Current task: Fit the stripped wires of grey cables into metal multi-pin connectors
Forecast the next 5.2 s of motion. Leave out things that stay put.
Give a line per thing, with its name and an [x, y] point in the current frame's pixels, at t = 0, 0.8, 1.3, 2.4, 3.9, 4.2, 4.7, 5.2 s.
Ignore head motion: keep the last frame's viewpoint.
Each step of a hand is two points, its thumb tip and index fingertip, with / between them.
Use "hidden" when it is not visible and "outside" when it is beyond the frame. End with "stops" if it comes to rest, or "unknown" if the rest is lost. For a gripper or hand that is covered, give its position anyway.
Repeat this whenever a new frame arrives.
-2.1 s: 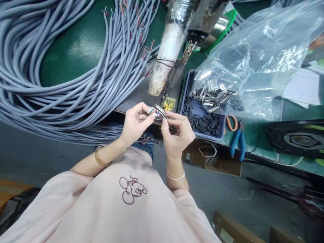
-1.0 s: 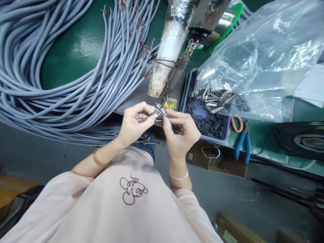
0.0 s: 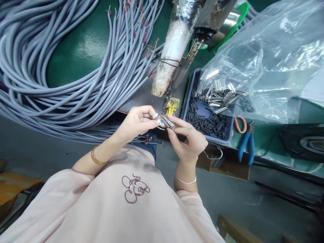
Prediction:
grey cable with stripped coloured wires: [154, 119] [150, 126] [154, 126] [154, 126] [155, 124] [154, 119] [152, 114] [149, 114]
metal multi-pin connector: [168, 122] [166, 128] [168, 125] [167, 128] [166, 121] [163, 115] [161, 107] [162, 106]
left hand: [167, 125]/[155, 123] [160, 131]/[151, 126] [158, 132]/[158, 127] [158, 131]/[158, 126] [165, 130]/[156, 126] [163, 124]/[153, 122] [163, 115]/[152, 115] [161, 113]/[153, 113]
right hand: [166, 127]/[169, 133] [167, 131]/[165, 134] [193, 129]/[197, 131] [166, 130]/[167, 136] [172, 126]/[172, 130] [168, 124]/[168, 127] [167, 120]/[167, 125] [166, 118]/[166, 124]

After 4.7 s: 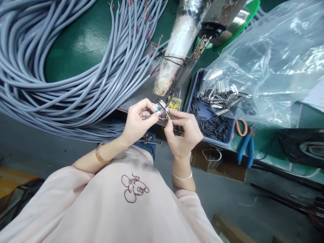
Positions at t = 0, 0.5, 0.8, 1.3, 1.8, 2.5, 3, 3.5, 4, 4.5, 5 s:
grey cable with stripped coloured wires: [153, 113] [150, 114] [148, 118] [150, 114] [149, 116] [148, 117] [152, 117] [152, 115] [148, 121] [148, 128] [149, 126]
metal multi-pin connector: [163, 107] [163, 106] [163, 107] [164, 104] [163, 105] [163, 107] [162, 106] [162, 104] [162, 113] [163, 121] [165, 122]
left hand: [164, 115]/[153, 114] [163, 113]/[154, 113] [162, 116]/[155, 115] [159, 113]/[155, 114] [159, 114]/[154, 114] [157, 115]/[155, 116] [155, 114]/[157, 119] [155, 113]/[158, 117] [157, 120]/[156, 121] [159, 131]/[157, 129] [149, 130]/[149, 125]
right hand: [169, 120]/[168, 126] [167, 119]/[167, 124] [168, 119]/[169, 124] [168, 117]/[167, 121] [167, 117]/[167, 122] [167, 118]/[166, 123] [167, 116]/[166, 120] [167, 114]/[166, 119] [168, 119]/[167, 123] [166, 124]/[165, 130] [198, 130]/[208, 127]

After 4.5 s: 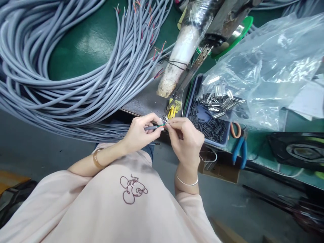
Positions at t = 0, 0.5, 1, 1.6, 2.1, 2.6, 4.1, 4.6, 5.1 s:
grey cable with stripped coloured wires: [151, 128] [153, 126] [153, 127] [154, 125] [159, 120] [157, 115] [154, 115] [153, 114] [152, 127]
metal multi-pin connector: [166, 121] [168, 123] [165, 123] [164, 120] [167, 116] [167, 112] [167, 108] [168, 105] [160, 126]
left hand: [162, 131]/[160, 129] [153, 130]/[152, 125] [153, 134]/[152, 130] [160, 130]/[154, 129] [168, 124]/[157, 123] [165, 117]/[156, 116] [167, 115]/[159, 115] [165, 114]/[159, 114] [160, 130]/[151, 128]
right hand: [169, 124]/[168, 130] [201, 130]/[210, 126] [164, 136]/[162, 140] [165, 130]/[164, 132] [169, 123]/[170, 127] [169, 121]/[169, 124] [170, 116]/[169, 120] [169, 115]/[170, 119] [191, 138]/[191, 142]

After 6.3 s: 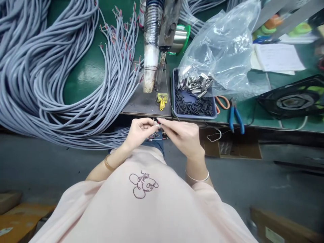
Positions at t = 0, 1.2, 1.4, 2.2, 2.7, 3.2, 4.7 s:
grey cable with stripped coloured wires: [153, 126] [149, 113] [148, 110] [147, 107] [147, 106] [146, 107] [150, 116]
metal multi-pin connector: [158, 123] [155, 110] [156, 106] [155, 101] [155, 98] [155, 98] [158, 113]
left hand: [166, 128]/[155, 130] [158, 112]/[148, 115] [159, 109]/[149, 112] [155, 104]/[150, 106] [153, 103]/[150, 104] [153, 105]/[150, 106] [157, 116]/[152, 117]
right hand: [162, 125]/[157, 123] [163, 118]/[162, 119] [160, 114]/[159, 118] [160, 108]/[159, 111] [159, 105]/[159, 108] [159, 105]/[158, 107] [183, 101]/[190, 103]

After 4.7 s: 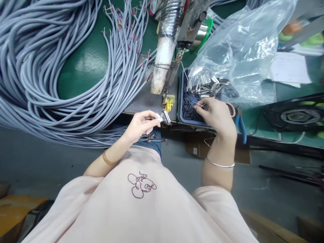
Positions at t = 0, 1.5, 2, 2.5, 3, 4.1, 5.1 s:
grey cable with stripped coloured wires: [156, 120] [160, 122] [156, 125] [155, 121] [152, 128] [155, 114] [156, 111]
metal multi-pin connector: [166, 117] [169, 121] [166, 122] [165, 117] [167, 120] [163, 110] [164, 106]
left hand: [165, 122]/[158, 121] [168, 126]/[163, 126] [165, 127]/[161, 128] [159, 128]/[158, 121] [164, 128]/[162, 128] [165, 116]/[154, 117] [167, 111]/[155, 113]
right hand: [191, 104]/[198, 108] [169, 119]/[169, 123] [165, 120]/[165, 125] [158, 124]/[157, 128] [167, 119]/[164, 116] [168, 118]/[169, 122] [170, 112]/[170, 116]

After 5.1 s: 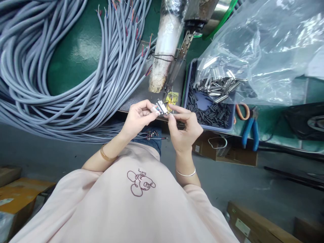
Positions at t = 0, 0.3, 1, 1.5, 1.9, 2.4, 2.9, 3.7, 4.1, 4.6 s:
grey cable with stripped coloured wires: [152, 112] [152, 110] [151, 105] [151, 105] [151, 105] [152, 108] [152, 111] [151, 105] [151, 111] [150, 122]
metal multi-pin connector: [163, 107] [160, 106] [161, 100] [161, 100] [161, 101] [161, 104] [160, 108] [160, 100] [161, 106] [166, 119]
left hand: [165, 114]/[152, 115] [163, 111]/[152, 112] [162, 106]/[154, 107] [160, 107]/[153, 109] [162, 107]/[152, 108] [162, 110]/[153, 111] [163, 113]/[152, 114] [164, 106]/[153, 107] [161, 115]/[155, 115] [160, 123]/[157, 117]
right hand: [169, 115]/[169, 119] [166, 115]/[166, 121] [167, 110]/[168, 115] [164, 109]/[163, 114] [163, 107]/[163, 111] [164, 111]/[163, 117] [192, 117]/[196, 112] [164, 108]/[164, 113] [167, 113]/[167, 118] [167, 119]/[169, 126]

